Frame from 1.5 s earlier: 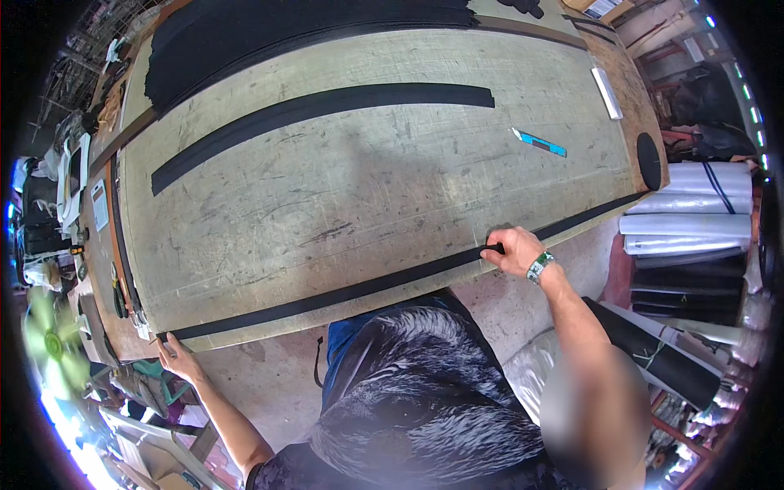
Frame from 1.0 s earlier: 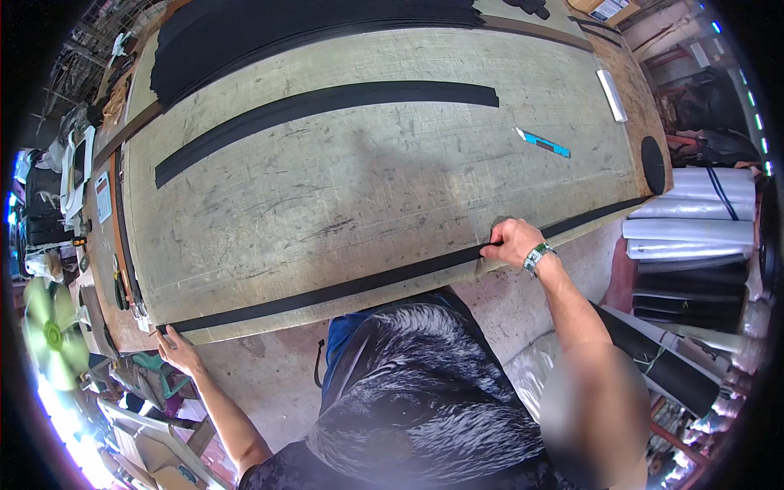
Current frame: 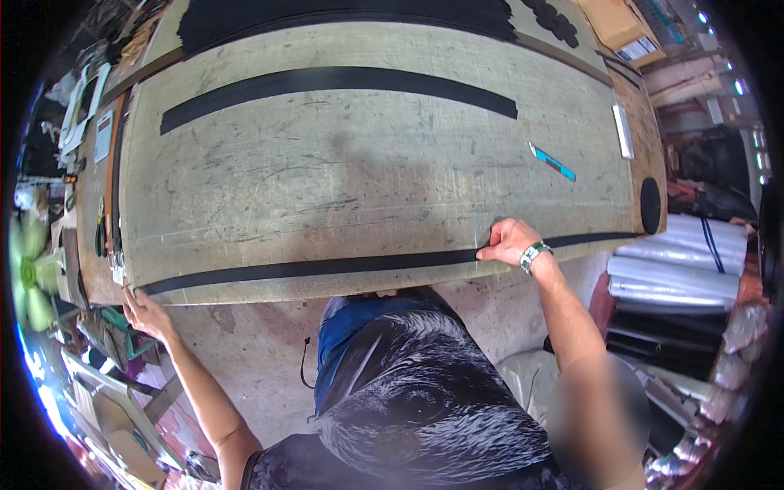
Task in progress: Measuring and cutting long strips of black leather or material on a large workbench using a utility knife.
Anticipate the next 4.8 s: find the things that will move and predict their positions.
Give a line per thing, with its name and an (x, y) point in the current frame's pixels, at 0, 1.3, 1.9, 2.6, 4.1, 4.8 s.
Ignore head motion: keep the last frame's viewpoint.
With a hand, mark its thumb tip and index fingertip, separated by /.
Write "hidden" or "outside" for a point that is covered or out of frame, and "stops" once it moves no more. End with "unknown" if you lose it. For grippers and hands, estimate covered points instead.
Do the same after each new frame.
blue utility knife: (554, 163) (561, 175) (557, 202) (499, 295) (553, 264) (556, 208)
long black strap with roll: (349, 265) (375, 258) (371, 256) (374, 249) (579, 219) (579, 219)
cut black strip: hidden hidden hidden hidden (312, 261) (294, 257)
left hand: (137, 292)/(125, 289) (455, 257)/(457, 249) (459, 259)/(460, 252) (459, 254)/(458, 249) (457, 254)/(472, 246) (460, 249)/(455, 238)
right hand: (482, 257)/(496, 249) (573, 192)/(577, 195) (539, 182)/(533, 197) (484, 275)/(481, 263) (548, 244)/(528, 244) (477, 241)/(473, 234)

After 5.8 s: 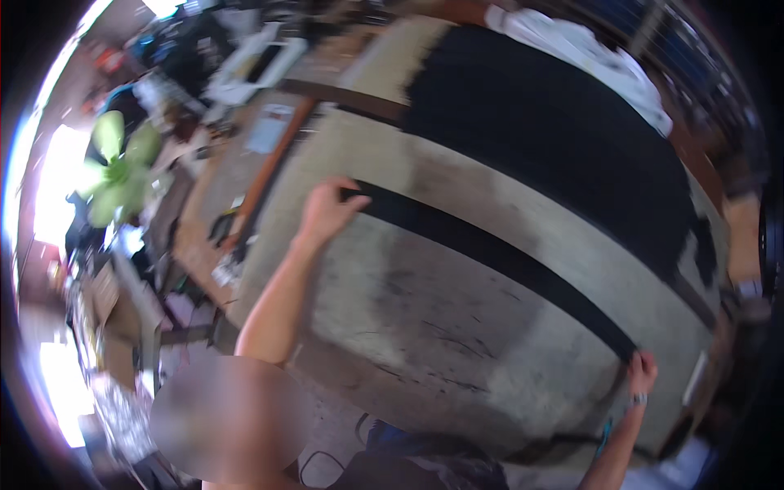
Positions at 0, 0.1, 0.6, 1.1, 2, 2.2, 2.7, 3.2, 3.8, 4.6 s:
blue utility knife: (604, 437) (604, 437) (604, 437) (604, 437) (604, 437) (604, 437) (600, 420) (641, 389) stops
long black strap with roll: (573, 439) (573, 439) (573, 439) (573, 439) (573, 439) (573, 439) (619, 437) (598, 446) (455, 402) (346, 357)
left hand: (364, 200)/(351, 190) (335, 201)/(313, 189) (308, 195)/(306, 196) (338, 203)/(321, 176) unknown
right hand: (635, 354)/(636, 354) (620, 344)/(621, 343) (611, 365)/(617, 350) (606, 354)/(624, 346) (379, 420)/(373, 389) (507, 388)/(509, 369) (592, 419)/(597, 420) (611, 384)/(618, 379) (489, 426)/(495, 418) (456, 408)/(463, 402)

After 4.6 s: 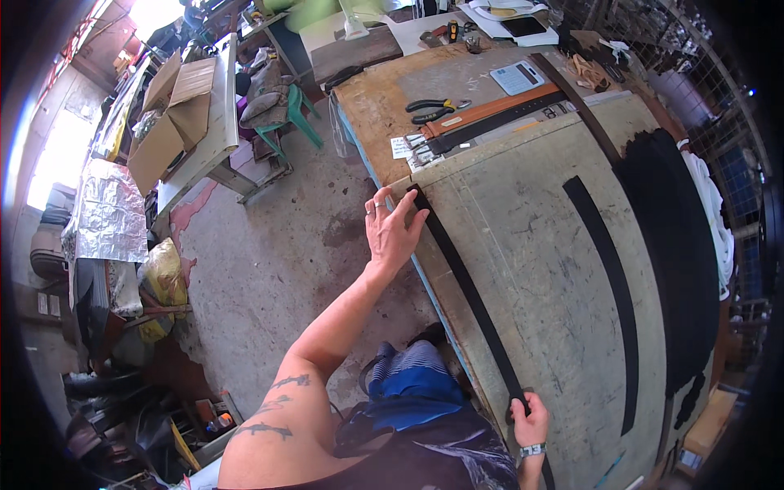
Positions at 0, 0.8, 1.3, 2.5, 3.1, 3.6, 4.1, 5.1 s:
blue utility knife: (609, 472) (609, 472) (609, 472) (609, 472) (609, 472) (609, 472) (609, 472) outside
long black strap with roll: (475, 304) (472, 317) (498, 394) (482, 365) (475, 339) (503, 394) (497, 398) (503, 404)
left hand: (424, 215)/(412, 193) (414, 208)/(410, 191) (395, 182)/(386, 161) (394, 197)/(393, 190) (418, 211)/(408, 188) (389, 175)/(379, 150) (526, 459)/(534, 458) (523, 456)/(529, 456)
right hand: (515, 402)/(519, 400) (510, 405)/(517, 400) (526, 471)/(529, 472) (524, 467)/(529, 479) (529, 475)/(533, 481) (524, 465)/(533, 471) (527, 461)/(534, 465) outside

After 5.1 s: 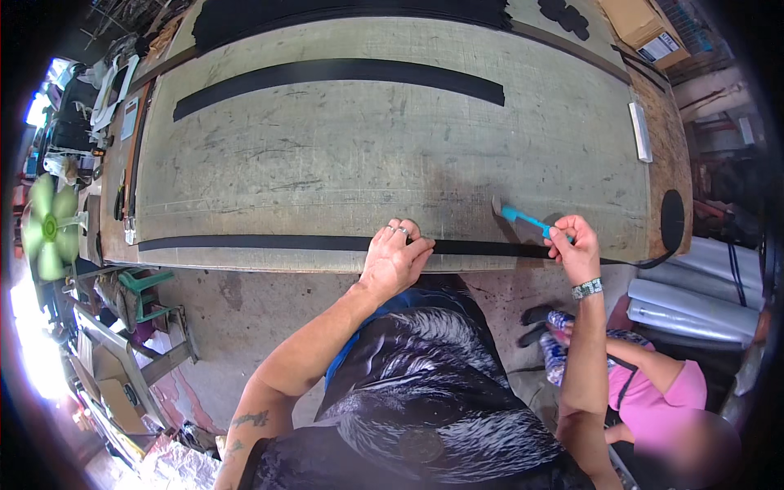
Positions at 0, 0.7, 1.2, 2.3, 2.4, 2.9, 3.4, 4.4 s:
blue utility knife: (534, 223) (497, 265) (461, 295) (454, 286) (456, 289) (530, 239) (534, 213) (539, 164)
long black strap with roll: (355, 244) (345, 244) (362, 249) (349, 242) (351, 242) (539, 127) stops
cut black strip: hidden hidden hidden hidden hidden (287, 238) (240, 223) (356, 217)
left hand: (427, 253)/(430, 245) (429, 251)/(431, 245) (429, 251)/(429, 245) (434, 245)/(455, 242) (434, 244)/(456, 242) (418, 252)/(438, 238) (414, 233)/(407, 225) (291, 217)/(296, 211)
right hand: (555, 227)/(558, 226) (491, 237)/(479, 244) (454, 269)/(454, 258) (452, 258)/(452, 252) (452, 266)/(454, 260) (521, 213)/(508, 213) (551, 172)/(532, 171) (548, 182)/(548, 190)

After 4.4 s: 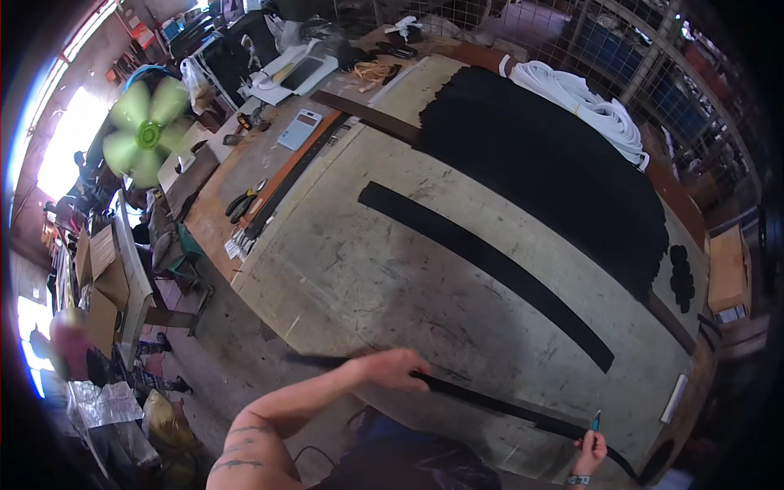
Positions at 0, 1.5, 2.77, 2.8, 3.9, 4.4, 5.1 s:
blue utility knife: (595, 424) (594, 439) (589, 435) (589, 435) (619, 387) stops
long black strap with roll: (619, 458) (619, 458) (619, 458) (619, 458) (466, 463) (271, 348) (255, 336)
cut black strip: (453, 391) (493, 299) (514, 254) stops
left hand: (427, 389)/(428, 379) (376, 218)/(379, 189) (467, 365)/(476, 342) (486, 395)/(502, 372) (448, 395)/(438, 388) (282, 293)/(270, 286) (275, 294)/(259, 282)
right hand: (591, 432)/(587, 437) (590, 381)/(607, 368) (586, 442)/(599, 434) (586, 441)/(599, 434) (493, 423)/(494, 416) (445, 399)/(448, 397) (438, 404)/(442, 402)

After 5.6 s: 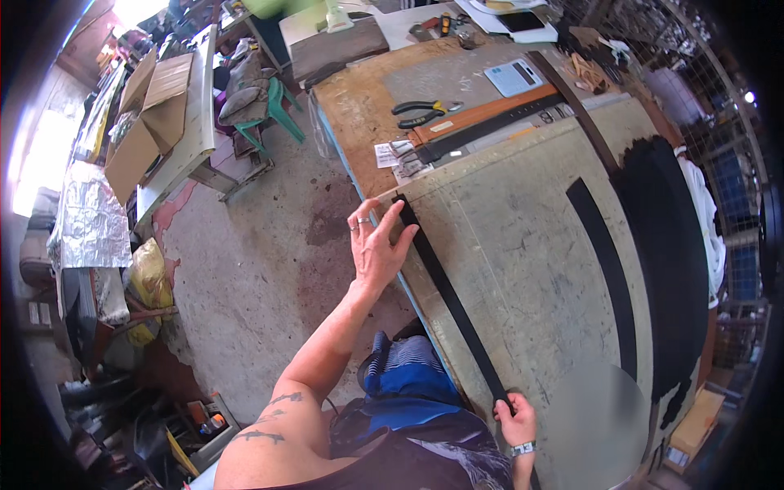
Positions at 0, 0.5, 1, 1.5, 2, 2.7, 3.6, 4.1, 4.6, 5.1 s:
blue utility knife: (607, 447) (607, 447) (607, 447) (607, 447) (607, 447) (607, 447) (607, 447) (607, 447) (592, 445) (542, 483)
long black strap with roll: (457, 307) (481, 388) (477, 397) (472, 395) (467, 363) (450, 320) (471, 393) (498, 425) (510, 456) (515, 453)
left hand: (412, 229)/(399, 204) (384, 194)/(373, 169) (376, 179)/(363, 155) (373, 178)/(359, 156) (394, 210)/(386, 188) (402, 218)/(389, 191) (437, 264)/(429, 241) (512, 459)/(519, 457) stops
right hand: (499, 401)/(501, 401) (504, 440)/(508, 438) (513, 466)/(515, 467) (513, 465)/(514, 467) (510, 469)/(514, 474) (524, 466)/(523, 471) (513, 464)/(520, 469) (519, 460)/(524, 462) (597, 449)/(604, 443) (542, 484)/(545, 477)

